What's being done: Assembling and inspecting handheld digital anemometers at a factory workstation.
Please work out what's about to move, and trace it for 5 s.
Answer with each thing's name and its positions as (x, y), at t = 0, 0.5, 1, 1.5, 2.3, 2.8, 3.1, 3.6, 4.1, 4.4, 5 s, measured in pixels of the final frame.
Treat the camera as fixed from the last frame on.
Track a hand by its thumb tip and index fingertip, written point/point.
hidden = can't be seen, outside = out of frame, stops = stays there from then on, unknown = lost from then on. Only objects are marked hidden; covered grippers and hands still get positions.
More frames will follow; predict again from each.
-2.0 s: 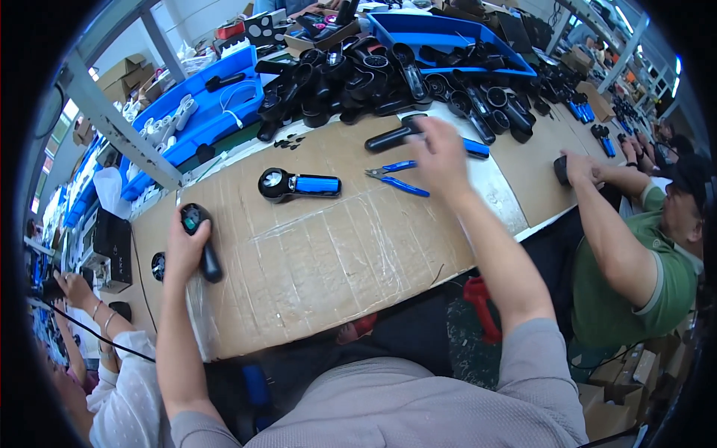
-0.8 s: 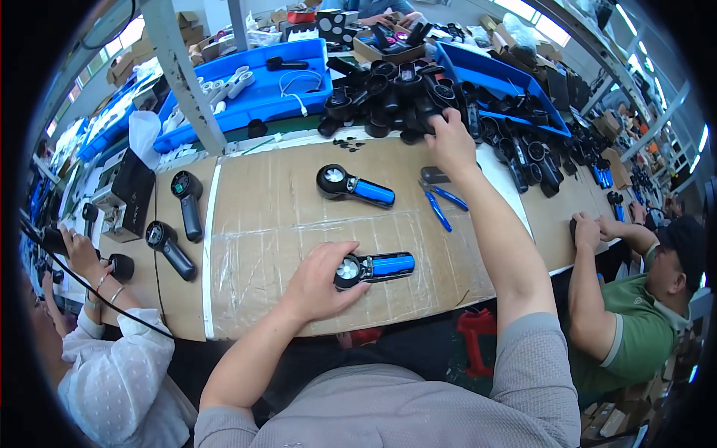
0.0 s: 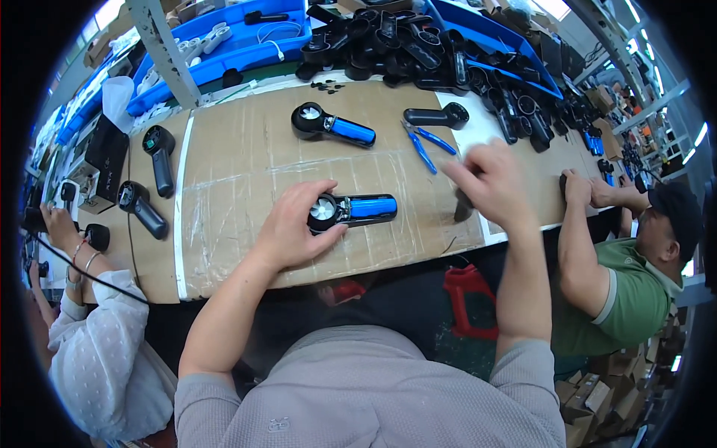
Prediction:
black anemometer body with blue battery: (352, 209) (349, 224) (341, 231) (344, 229) (346, 230) (346, 238) stops
black anemometer cover with round grille: (466, 197) (406, 159) (406, 159) (406, 159) (406, 159) (349, 228) (348, 228) (346, 230) (344, 232) (344, 233) (343, 251)
left hand: (340, 227)/(336, 185) (331, 239)/(333, 203) (332, 243)/(337, 209) (332, 244)/(336, 212) (331, 247)/(329, 195) (326, 255)/(316, 196) (324, 254)/(316, 200) (322, 258)/(315, 202) (321, 259)/(315, 204) (319, 261)/(315, 207) (328, 269)/(316, 215)
right hand: (451, 166)/(466, 172) (432, 203)/(438, 183) (355, 221)/(356, 210) (350, 230)/(353, 220) (415, 190)/(423, 173) (378, 246)/(374, 218) (375, 247)/(370, 217) (372, 248)/(368, 218) (372, 249)/(368, 220) (372, 249)/(368, 220) (373, 262)/(369, 232)

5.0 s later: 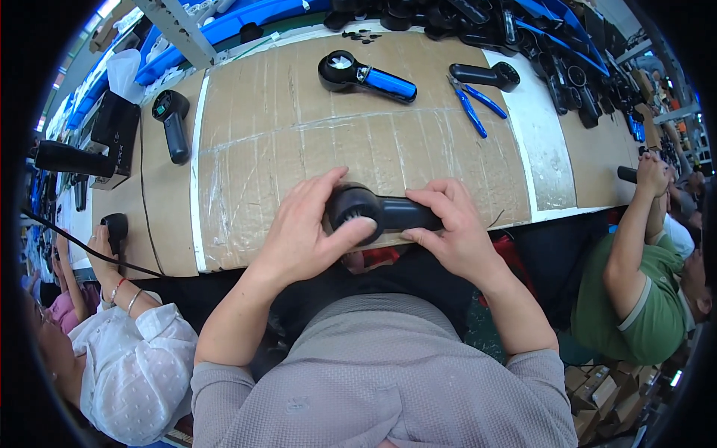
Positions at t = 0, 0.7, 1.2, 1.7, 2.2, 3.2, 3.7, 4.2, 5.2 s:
black anemometer body with blue battery: (381, 211) (373, 242) (374, 235) (371, 230) (394, 215) (372, 214) (367, 211) (373, 195) (413, 187)
black anemometer cover with round grille: (379, 218) (374, 248) (374, 241) (372, 237) (399, 224) (372, 223) (367, 219) (367, 202) (414, 192)
left hand: (361, 238)/(348, 178) (375, 264)/(350, 203) (374, 259)/(346, 206) (374, 256)/(340, 202) (401, 246)/(366, 212) (377, 233)/(352, 185) (379, 231)/(360, 175) (380, 231)/(361, 155) (417, 201)/(415, 150)
right hand: (410, 231)/(407, 198) (413, 246)/(412, 219) (411, 240)/(406, 218) (411, 227)/(409, 212) (472, 138)/(451, 152) (370, 221)/(386, 200) (356, 236)/(379, 204) (408, 211)/(374, 169) (414, 194)/(415, 151)

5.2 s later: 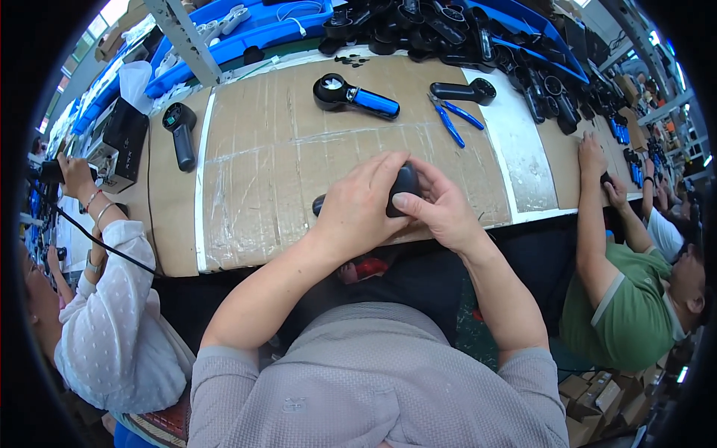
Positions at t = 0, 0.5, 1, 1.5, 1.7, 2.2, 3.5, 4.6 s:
black anemometer body with blue battery: (398, 192) (402, 181) (395, 178) (376, 215) (371, 216) (365, 214) (385, 211) (385, 217)
black anemometer cover with round grille: (398, 195) (399, 183) (391, 181) (373, 218) (370, 219) (364, 219) (385, 215) (385, 221)
left hand: (402, 205)/(397, 157) (393, 203)/(387, 156) (390, 198)/(379, 153) (362, 217)/(351, 163) (362, 226)/(360, 176) (366, 229)/(352, 187) (373, 224)/(378, 205) (376, 225)/(381, 206)
right hand: (398, 197)/(399, 161) (394, 199)/(411, 159) (390, 187)/(402, 152) (363, 191)/(350, 163) (368, 192)/(362, 165) (391, 228)/(387, 201) (395, 227)/(393, 207) (394, 227)/(390, 206)

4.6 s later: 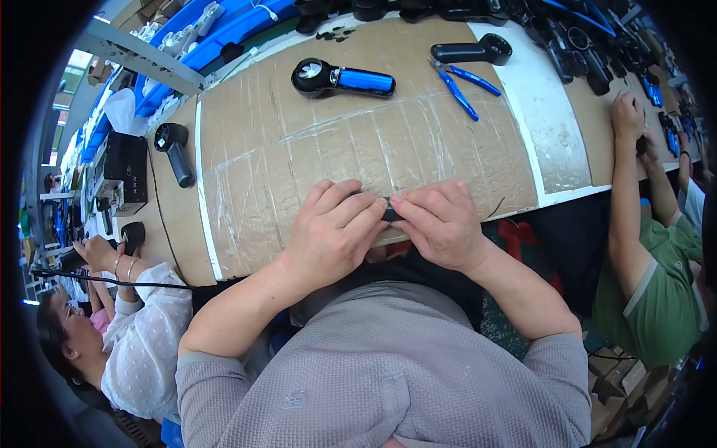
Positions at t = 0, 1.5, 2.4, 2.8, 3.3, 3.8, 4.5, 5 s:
black anemometer body with blue battery: (390, 211) (335, 158) (289, 155) (287, 160) (288, 159) (288, 157) (291, 153) (289, 147)
black anemometer cover with round grille: (390, 215) (334, 162) (287, 162) (285, 168) (286, 166) (286, 165) (289, 161) (286, 155)
left hand: (379, 221)/(383, 201) (343, 167)/(325, 138) (246, 129)/(266, 114) (249, 141)/(265, 116) (251, 142)/(267, 116) (248, 138)/(266, 114) (261, 130)/(275, 114) (250, 122)/(270, 108)
right hand: (402, 219)/(395, 198) (347, 169)/(345, 159) (308, 152)/(297, 157) (305, 165)/(297, 160) (305, 163)/(297, 161) (306, 163)/(297, 157) (307, 166)/(301, 155) (312, 156)/(304, 156)

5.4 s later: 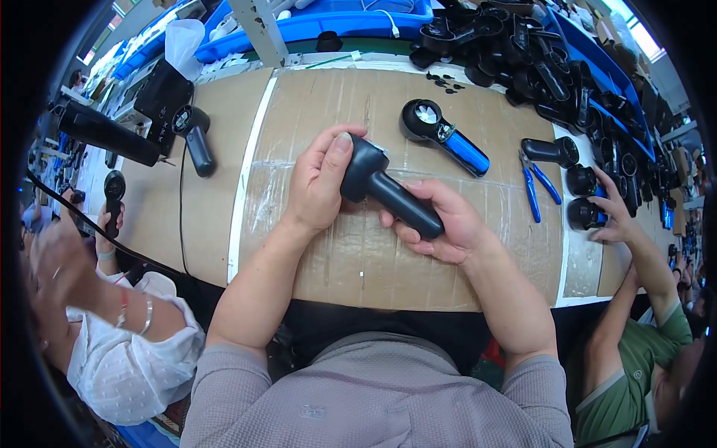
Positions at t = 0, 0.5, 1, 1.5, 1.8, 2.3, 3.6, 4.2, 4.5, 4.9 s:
black anemometer cover with round grille: (378, 192) (376, 187) (374, 200) (378, 198) (373, 201) (374, 202) (377, 200) (380, 172) (370, 177) (372, 172)
left hand: (341, 138)/(363, 130) (341, 136)/(362, 129) (356, 155)/(374, 141) (366, 162)/(377, 142) (368, 162)/(367, 145) (369, 163)/(370, 146) (346, 146)/(372, 141) (323, 138)/(357, 129) (263, 126)/(299, 111) (267, 124)/(305, 114)
right hand: (410, 178)/(381, 194) (413, 168)/(375, 181) (385, 201)/(376, 190) (390, 200)/(382, 197) (390, 209)/(380, 202) (391, 208)/(383, 201) (396, 203)/(381, 196) (394, 204)/(385, 182) (392, 207)/(387, 175) (390, 204)/(382, 171)

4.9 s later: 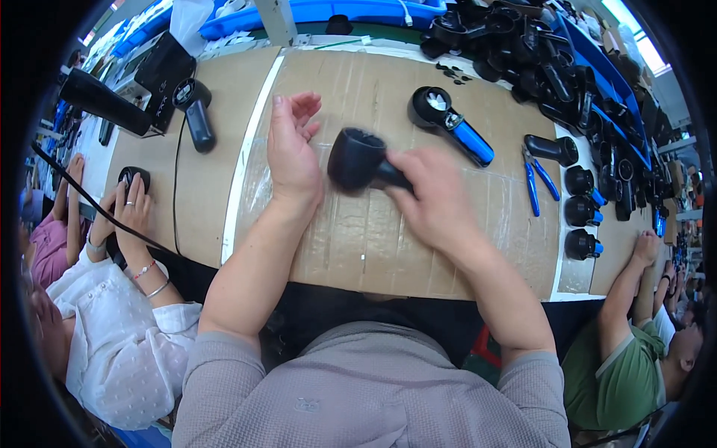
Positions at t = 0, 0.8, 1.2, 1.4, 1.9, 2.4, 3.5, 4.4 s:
black anemometer body with blue battery: (373, 167) (410, 161) (418, 204) (433, 202) (436, 179) (365, 157) (376, 176) (376, 175)
black anemometer cover with round grille: (375, 160) (410, 161) (418, 204) (433, 202) (433, 179) (361, 165) (371, 182) (371, 181)
left hand: (273, 105)/(311, 99) (353, 133)/(374, 154) (322, 108)/(353, 128) (327, 109)/(357, 129) (412, 198)/(406, 146) (313, 114)/(345, 108) (335, 125)/(363, 126) (363, 140)/(368, 123)
right hand: (391, 193)/(385, 160) (406, 168)/(405, 137) (416, 211)/(419, 181) (427, 213)/(425, 199) (428, 162)/(419, 167) (415, 142)/(398, 137) (390, 187)/(366, 179) (382, 182)/(370, 178)

